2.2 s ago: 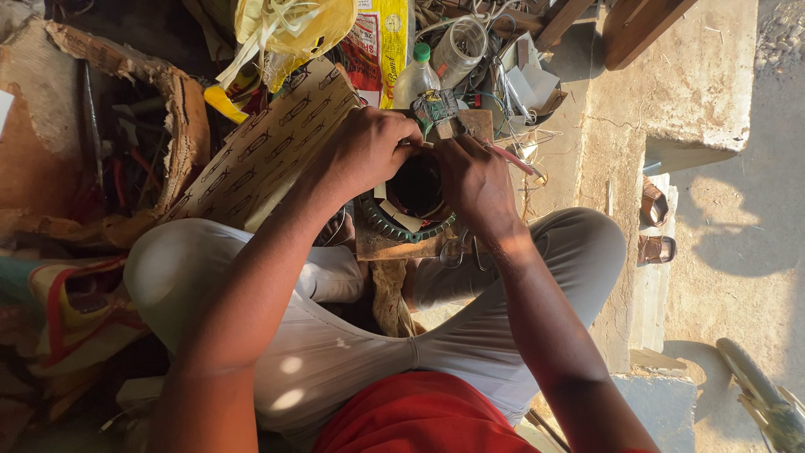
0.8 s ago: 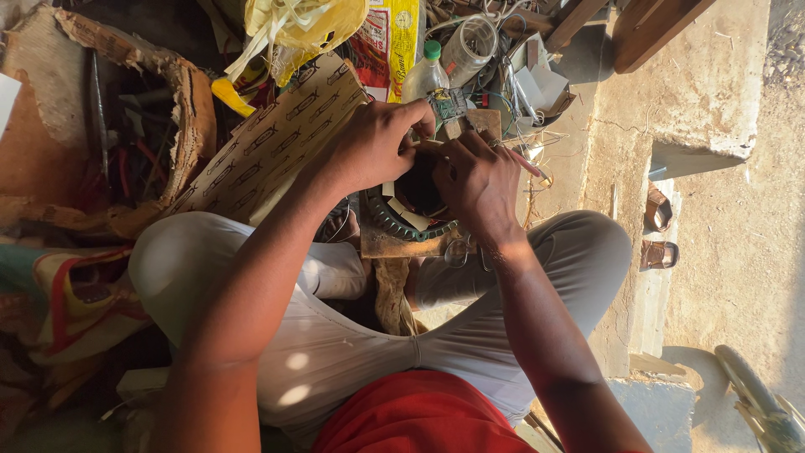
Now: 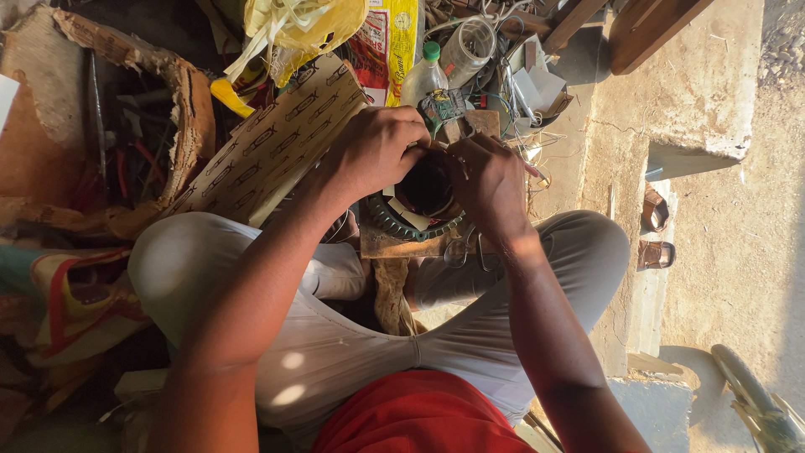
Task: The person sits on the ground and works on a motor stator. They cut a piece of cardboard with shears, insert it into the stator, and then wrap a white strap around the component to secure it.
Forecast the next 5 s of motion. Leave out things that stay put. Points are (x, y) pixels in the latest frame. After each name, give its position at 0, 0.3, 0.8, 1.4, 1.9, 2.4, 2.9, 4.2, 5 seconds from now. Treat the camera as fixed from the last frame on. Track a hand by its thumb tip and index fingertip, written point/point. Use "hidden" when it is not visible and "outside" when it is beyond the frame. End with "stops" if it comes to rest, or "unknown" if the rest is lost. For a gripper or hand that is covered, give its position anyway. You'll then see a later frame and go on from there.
left hand: (420, 152)/(420, 144) (417, 146)/(419, 139) (426, 132)/(429, 133) (428, 130)/(431, 136) (433, 131)/(441, 141) (437, 150)/(436, 144) (434, 148)/(440, 132) (428, 150)/(442, 126) (441, 216)/(452, 176)
right hand: (443, 159)/(447, 152) (447, 157)/(446, 150) (459, 155)/(458, 143) (463, 155)/(469, 135) (463, 157)/(466, 145) (464, 210)/(455, 194) (468, 211)/(459, 195) (446, 160)/(447, 155) (478, 207)/(463, 192)

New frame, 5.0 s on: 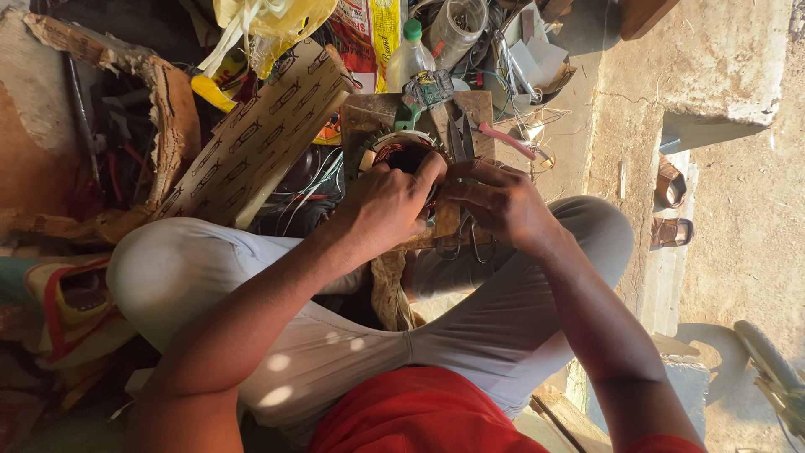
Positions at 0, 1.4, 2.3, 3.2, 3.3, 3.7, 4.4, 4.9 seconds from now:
left hand: (424, 217)/(431, 176) (418, 201)/(430, 179) (421, 212)/(430, 165) (403, 214)/(405, 215) (406, 218)/(408, 214) (407, 215)/(407, 217) (405, 215)/(404, 217) (416, 221)/(411, 213)
right hand: (461, 206)/(442, 193) (469, 214)/(444, 198) (453, 229)/(439, 206) (447, 211)/(440, 202) (447, 213)/(439, 203) (444, 221)/(431, 206) (437, 211)/(422, 199) (429, 220)/(424, 204)

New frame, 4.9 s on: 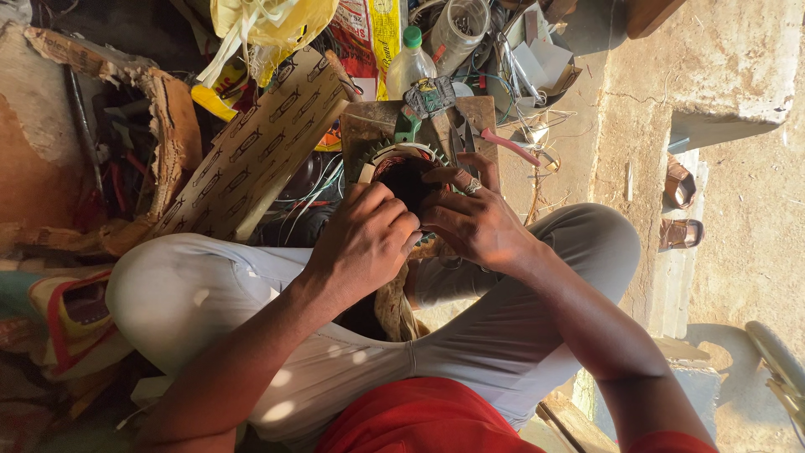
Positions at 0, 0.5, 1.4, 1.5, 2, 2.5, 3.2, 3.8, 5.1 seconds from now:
left hand: (413, 234)/(408, 226) (402, 227)/(400, 229) (397, 243)/(405, 220) (405, 238)/(412, 216) (405, 236)/(413, 226) (411, 243)/(417, 234) (412, 243)/(420, 227) (418, 243)/(425, 224) (415, 215)/(407, 138)
right hand: (427, 233)/(422, 218) (439, 230)/(423, 213) (420, 239)/(414, 227) (418, 237)/(413, 224) (436, 248)/(424, 221) (439, 256)/(427, 226) (436, 248)/(429, 222) (430, 255)/(432, 210) (390, 236)/(432, 148)

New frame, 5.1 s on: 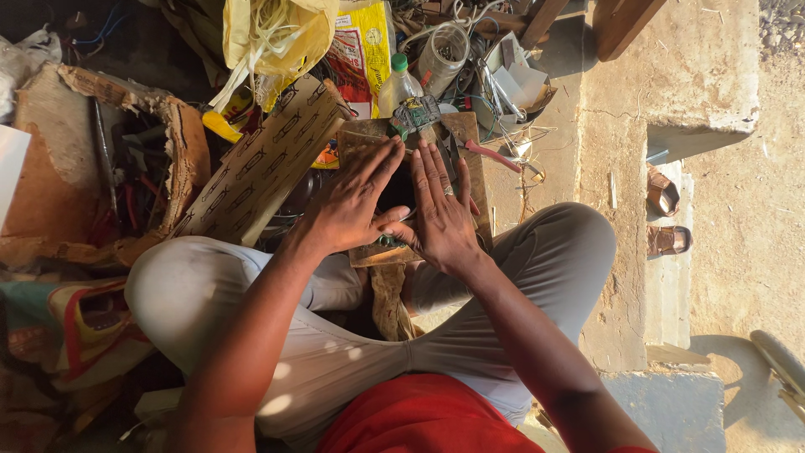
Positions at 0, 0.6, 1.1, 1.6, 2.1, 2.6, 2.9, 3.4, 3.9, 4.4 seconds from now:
left hand: (407, 213)/(396, 142) (407, 234)/(396, 164) (411, 242)/(405, 221) (376, 188)/(358, 162) (380, 184)/(364, 148) (375, 169)/(375, 153) (375, 187)/(368, 132) (376, 184)/(364, 128) (414, 250)/(388, 216) (421, 262)/(394, 240)
right hand: (384, 231)/(420, 151) (394, 254)/(426, 158) (409, 279)/(412, 208) (407, 194)/(408, 164) (396, 174)/(389, 155) (391, 163)/(387, 152) (385, 175)/(378, 153) (384, 170)/(375, 152) (417, 239)/(408, 208) (417, 242)/(414, 217)

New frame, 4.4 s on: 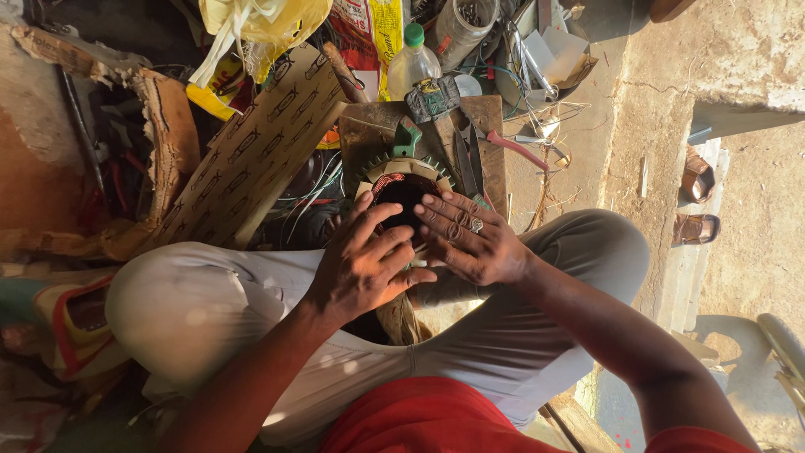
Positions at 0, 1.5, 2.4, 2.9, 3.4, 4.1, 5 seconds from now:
yellow plastic bag: (264, 21) (264, 21) outside outside (213, 92) (201, 116) (231, 143)
left hand: (431, 279)/(402, 252) (405, 269)/(380, 210) outside outside (80, 64)/(97, 65) (80, 146)/(91, 132) (128, 149)/(125, 171)
right hand: (428, 256)/(426, 230) (420, 280)/(406, 244) (270, 11)/outside outside (288, 153)/(261, 111) (230, 103)/(210, 71) (224, 131)/(210, 117)

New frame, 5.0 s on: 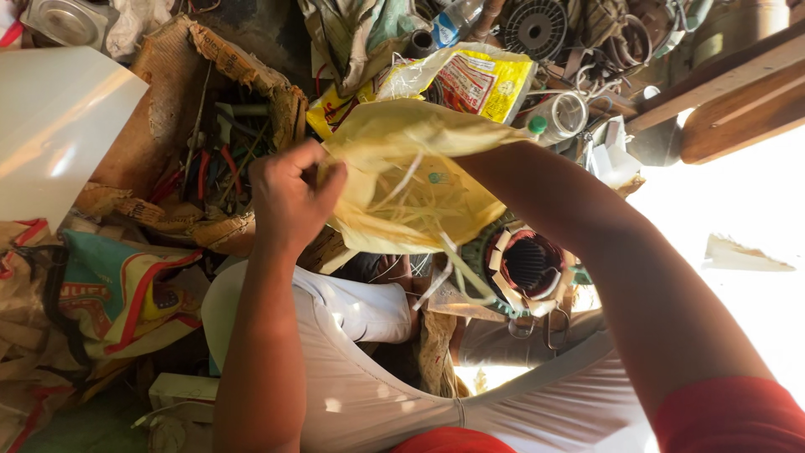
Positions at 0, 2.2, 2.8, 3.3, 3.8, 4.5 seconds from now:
yellow plastic bag: (409, 179) (402, 228) stops
white cloth strap: hidden (322, 169) (562, 178) (685, 209) (618, 334) (622, 312)
left hand: (339, 162)/(326, 178) (93, 115)/(145, 92) (497, 186)/(488, 190) outside/(671, 223) (650, 263)/(647, 205) (322, 194)/(282, 119)

